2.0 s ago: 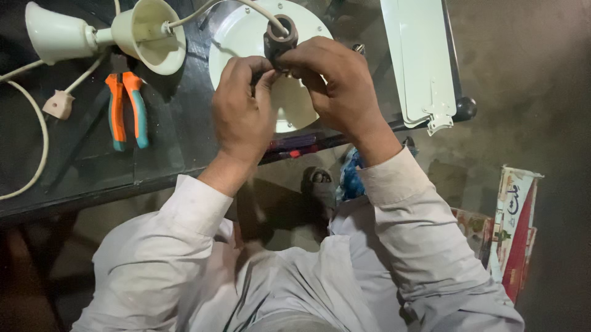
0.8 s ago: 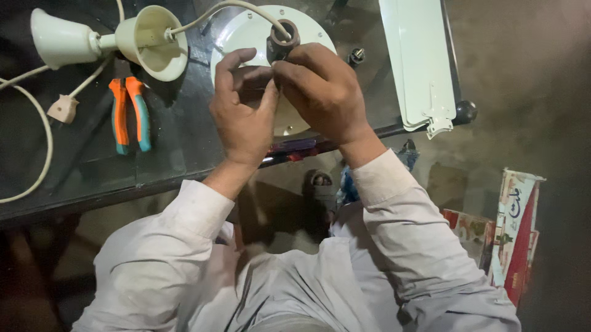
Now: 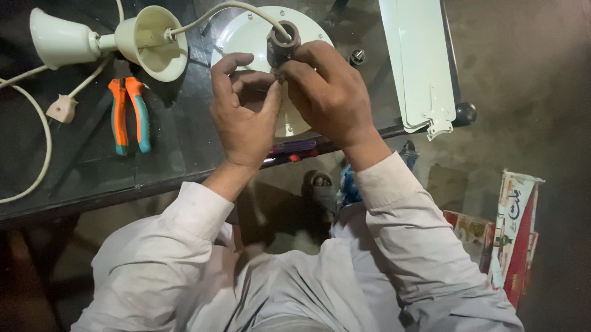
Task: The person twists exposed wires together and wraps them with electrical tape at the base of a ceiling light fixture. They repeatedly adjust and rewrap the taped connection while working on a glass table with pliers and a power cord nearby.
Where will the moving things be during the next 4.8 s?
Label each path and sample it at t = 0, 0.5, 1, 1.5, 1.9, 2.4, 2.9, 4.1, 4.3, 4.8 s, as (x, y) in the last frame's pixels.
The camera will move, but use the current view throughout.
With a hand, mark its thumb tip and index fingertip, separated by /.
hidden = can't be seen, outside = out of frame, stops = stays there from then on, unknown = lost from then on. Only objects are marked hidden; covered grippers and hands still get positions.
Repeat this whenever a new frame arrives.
left hand: (278, 83)/(247, 56) (278, 84)/(244, 57) (277, 84)/(240, 63) (277, 86)/(245, 68) (277, 88)/(250, 66) (277, 83)/(250, 64) (272, 77)/(248, 58) (263, 73)/(259, 59) (267, 85)/(264, 82) (275, 82)/(275, 74)

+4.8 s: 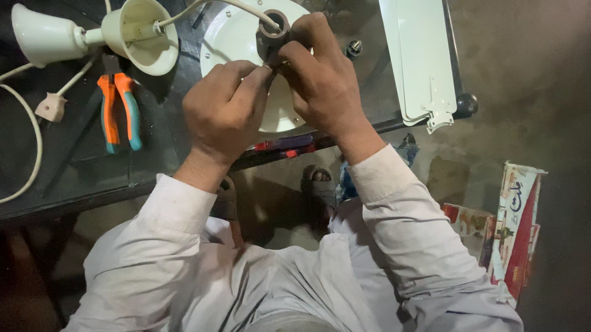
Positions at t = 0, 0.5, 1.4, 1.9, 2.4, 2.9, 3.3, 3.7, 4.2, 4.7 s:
left hand: (265, 78)/(265, 69) (270, 73)/(269, 72) (251, 69)/(250, 67) (267, 78)/(263, 62) (270, 73)/(265, 64) (266, 68)/(265, 70) (263, 68)/(271, 79) (265, 65)/(274, 82) (263, 66)/(276, 80) (266, 85)/(258, 68)

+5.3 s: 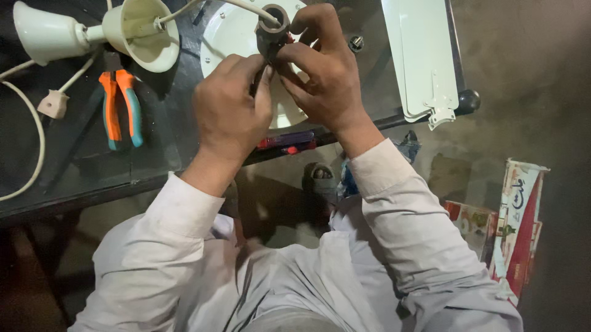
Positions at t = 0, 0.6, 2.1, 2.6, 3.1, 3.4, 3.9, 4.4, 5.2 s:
left hand: (270, 69)/(265, 63) (265, 60)/(275, 73) (268, 69)/(263, 70) (271, 74)/(264, 64) (271, 80)/(265, 70) (269, 79)/(258, 66) (269, 72)/(266, 62) (270, 79)/(268, 70) (273, 80)/(266, 65)
right hand: (275, 66)/(283, 59) (275, 63)/(285, 60) (302, 56)/(298, 55) (288, 70)/(285, 57) (279, 73)/(282, 61) (280, 72)/(281, 59) (283, 71)/(280, 57) (279, 69)/(280, 58) (277, 74)/(276, 56)

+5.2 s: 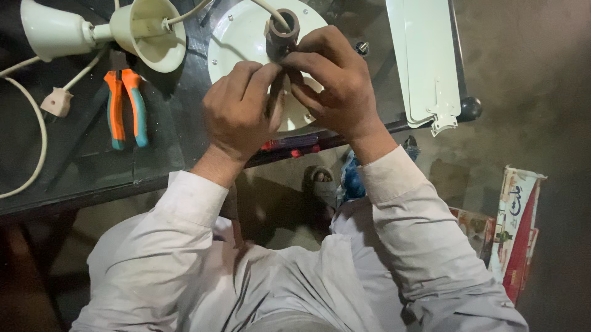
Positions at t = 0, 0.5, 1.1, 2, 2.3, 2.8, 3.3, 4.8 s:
left hand: (281, 82)/(274, 66) (281, 78)/(273, 68) (280, 75)/(275, 66) (282, 81)/(277, 69) (271, 78)/(274, 72) (283, 82)/(280, 77) (286, 91)/(283, 93) (263, 76)/(262, 70)
right hand: (285, 76)/(286, 58) (285, 74)/(287, 61) (282, 79)/(288, 68) (288, 69)/(290, 66) (292, 73)/(292, 64) (290, 74)/(291, 64) (299, 69)/(295, 61) (298, 71)/(294, 64)

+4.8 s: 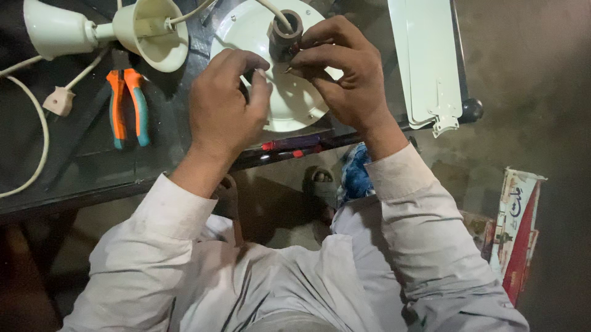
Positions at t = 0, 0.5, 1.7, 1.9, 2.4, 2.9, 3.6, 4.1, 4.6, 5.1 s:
thin electrical wires with stripped ends: (290, 67) (287, 66) (294, 63) (293, 63) (281, 67) (271, 66) (270, 70) (267, 68) (270, 68) (272, 69)
left hand: (260, 75)/(260, 69) (279, 85)/(262, 70) (291, 74)/(284, 70) (288, 76)/(282, 70) (280, 77)/(271, 71) (277, 77)/(265, 75) (272, 76)/(257, 78) (269, 76)/(256, 72) (274, 80)/(260, 72) (274, 80)/(260, 73)
right hand: (296, 70)/(292, 63) (299, 66)/(296, 55) (303, 63)/(302, 53) (302, 63)/(301, 53) (289, 68)/(287, 60) (279, 70)/(279, 60) (271, 74)/(275, 66) (279, 77)/(271, 65) (279, 70)/(276, 62) (279, 70)/(276, 66)

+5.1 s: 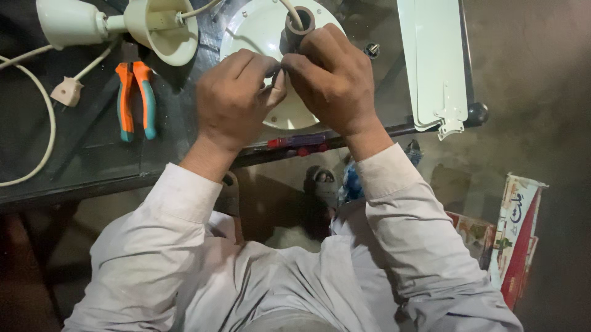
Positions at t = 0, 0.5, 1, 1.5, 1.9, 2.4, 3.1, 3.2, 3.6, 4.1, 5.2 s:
left hand: (283, 74)/(270, 67) (279, 81)/(273, 61) (277, 79)/(275, 60) (276, 65)/(274, 58) (273, 59)/(279, 76) (279, 66)/(282, 73) (279, 70)/(276, 63) (280, 76)/(278, 68) (270, 76)/(274, 67) (272, 76)/(276, 61) (292, 72)/(289, 71)
right hand: (289, 64)/(286, 60) (290, 61)/(288, 60) (293, 62)/(289, 59) (291, 65)/(289, 61) (293, 62)/(294, 60) (296, 65)/(296, 60) (295, 68)/(295, 60) (291, 69)/(294, 60) (292, 67)/(294, 59) (291, 67)/(291, 58) (294, 68)/(298, 58)

